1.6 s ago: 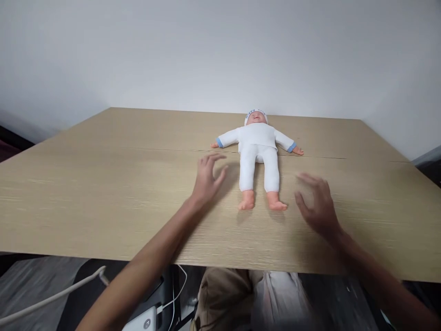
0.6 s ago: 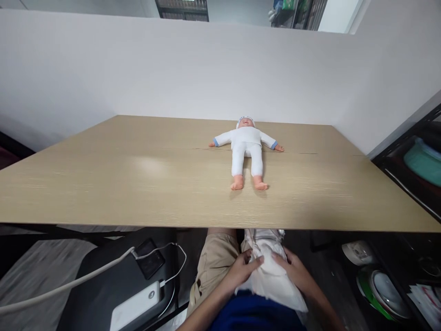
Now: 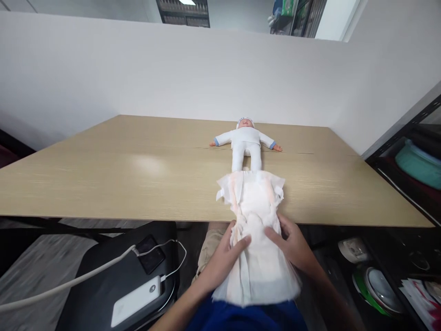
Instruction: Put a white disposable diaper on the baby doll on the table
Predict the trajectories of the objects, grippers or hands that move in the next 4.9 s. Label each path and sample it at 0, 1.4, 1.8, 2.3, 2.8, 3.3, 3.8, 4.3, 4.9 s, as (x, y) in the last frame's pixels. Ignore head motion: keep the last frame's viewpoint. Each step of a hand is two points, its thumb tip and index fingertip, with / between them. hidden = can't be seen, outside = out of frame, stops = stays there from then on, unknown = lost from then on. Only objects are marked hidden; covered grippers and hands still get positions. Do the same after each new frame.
baby doll in white outfit: (246, 143) (246, 143) (246, 143) (246, 143) (246, 143) (246, 141) (244, 139) (242, 134) (238, 129)
white disposable diaper: (255, 234) (252, 232) (252, 237) (249, 230) (245, 222) (245, 215) (244, 213) (248, 197) (247, 184)
left hand: (253, 233)/(248, 219) (245, 246)/(241, 242) (247, 249)/(242, 245) (242, 248)/(235, 237) (231, 174)/(247, 161) (249, 177)/(257, 177) (256, 165)/(263, 165) (256, 150)/(263, 150) (256, 142)/(259, 137)
right hand: (265, 228)/(261, 221) (274, 199)/(272, 204) (281, 196)/(279, 190) (234, 216)/(236, 194) (235, 215)/(236, 195) (235, 217)/(235, 194) (233, 211)/(231, 191) (232, 181)/(233, 170) (233, 168)/(235, 161)

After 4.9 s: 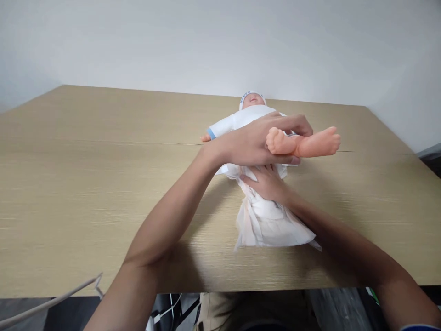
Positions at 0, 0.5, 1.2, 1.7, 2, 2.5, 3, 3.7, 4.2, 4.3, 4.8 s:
baby doll in white outfit: (255, 120) (252, 124) (259, 124) (266, 133) (264, 138) (260, 138) (261, 138) (262, 137) (262, 137) (262, 137) (257, 131)
white disposable diaper: (266, 208) hidden hidden (271, 188) (271, 188) (271, 188) (271, 188) (266, 180) (269, 171) (268, 156) (259, 137)
left hand: (301, 160)/(305, 148) (296, 153)/(304, 132) (297, 157)/(299, 138) (293, 183)/(293, 157) (255, 185)/(256, 169) (229, 193)/(246, 187) (223, 194)/(248, 185) (248, 198)/(248, 187) (245, 157)/(244, 162) (246, 139)/(246, 143) (247, 113)/(243, 123)

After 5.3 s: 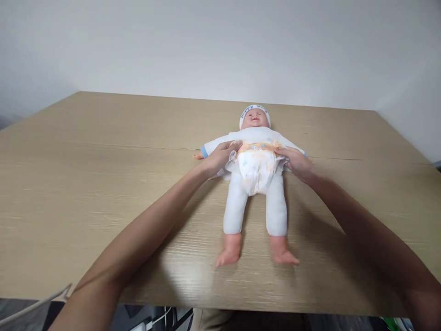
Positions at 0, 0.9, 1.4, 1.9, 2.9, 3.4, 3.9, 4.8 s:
baby doll in white outfit: (257, 156) (257, 172) stops
white disposable diaper: (257, 168) (261, 187) (258, 190) (257, 190) (257, 188) (255, 187) (251, 195) (252, 193)
right hand: (271, 148)/(268, 154) (287, 177)/(291, 177) (286, 178)/(296, 187) (270, 160)/(276, 169) (280, 174)/(269, 157) (236, 154)/(227, 153) (233, 174)/(232, 185) (245, 161)/(255, 165)

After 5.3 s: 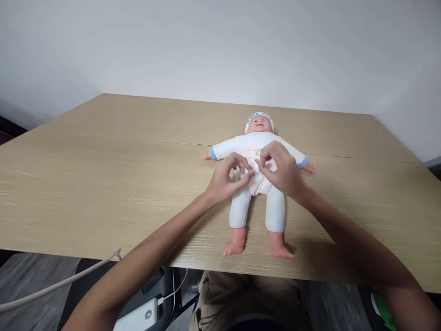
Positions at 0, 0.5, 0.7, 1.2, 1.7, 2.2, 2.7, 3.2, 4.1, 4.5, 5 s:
left hand: (253, 174)/(248, 172) (257, 198)/(244, 197) (258, 192)/(244, 192) (255, 192)/(249, 193) (254, 191)/(244, 192) (251, 194)/(240, 181) (249, 194)/(239, 183) (255, 196)/(249, 187) (251, 181)/(250, 182) (248, 180)/(247, 183) (253, 190)/(248, 188)
right hand: (260, 162)/(264, 167) (270, 204)/(271, 202) (266, 197)/(267, 194) (265, 199)/(264, 195) (265, 197)/(269, 189) (269, 193)/(272, 193) (266, 193)/(267, 193) (266, 195)/(267, 192) (261, 190)/(263, 191) (265, 192)/(272, 198) (260, 195)/(261, 194)

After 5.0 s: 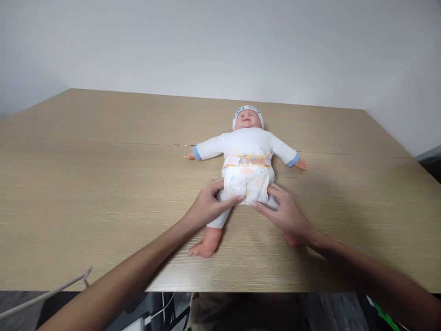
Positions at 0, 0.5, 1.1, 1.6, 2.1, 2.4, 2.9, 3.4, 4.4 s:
baby doll in white outfit: (247, 160) (247, 160) (247, 160) (247, 160) (247, 159) (246, 161) (290, 244) outside outside
white disposable diaper: (247, 181) (247, 182) (247, 180) (247, 178) (247, 178) (247, 178) (312, 262) outside outside
left hand: (244, 196)/(239, 194) (240, 193)/(240, 187) (234, 186)/(229, 192) (218, 179)/(218, 179) (222, 153)/(213, 142) (228, 154)/(218, 153) (225, 241)/(215, 219) outside outside
right hand: (252, 202)/(254, 200) (257, 199)/(253, 191) (261, 191)/(265, 196) (284, 192)/(282, 185) unknown

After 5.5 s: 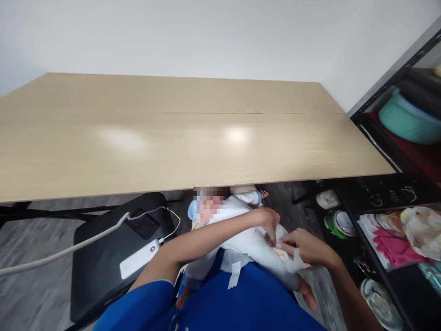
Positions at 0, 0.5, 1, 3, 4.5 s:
baby doll in white outfit: (247, 236) (235, 232) (233, 241) (230, 241) (234, 224)
white disposable diaper: (288, 253) (284, 251) (247, 201) (252, 201) hidden
left hand: (278, 247)/(271, 232) (276, 236)/(279, 217) (269, 257)/(274, 239) (271, 262)/(276, 243) (195, 230)/(194, 208)
right hand: (278, 246)/(290, 258) (278, 257)/(267, 251) (250, 201)/(251, 198) (272, 178)/(272, 177) (249, 182)/(242, 174)

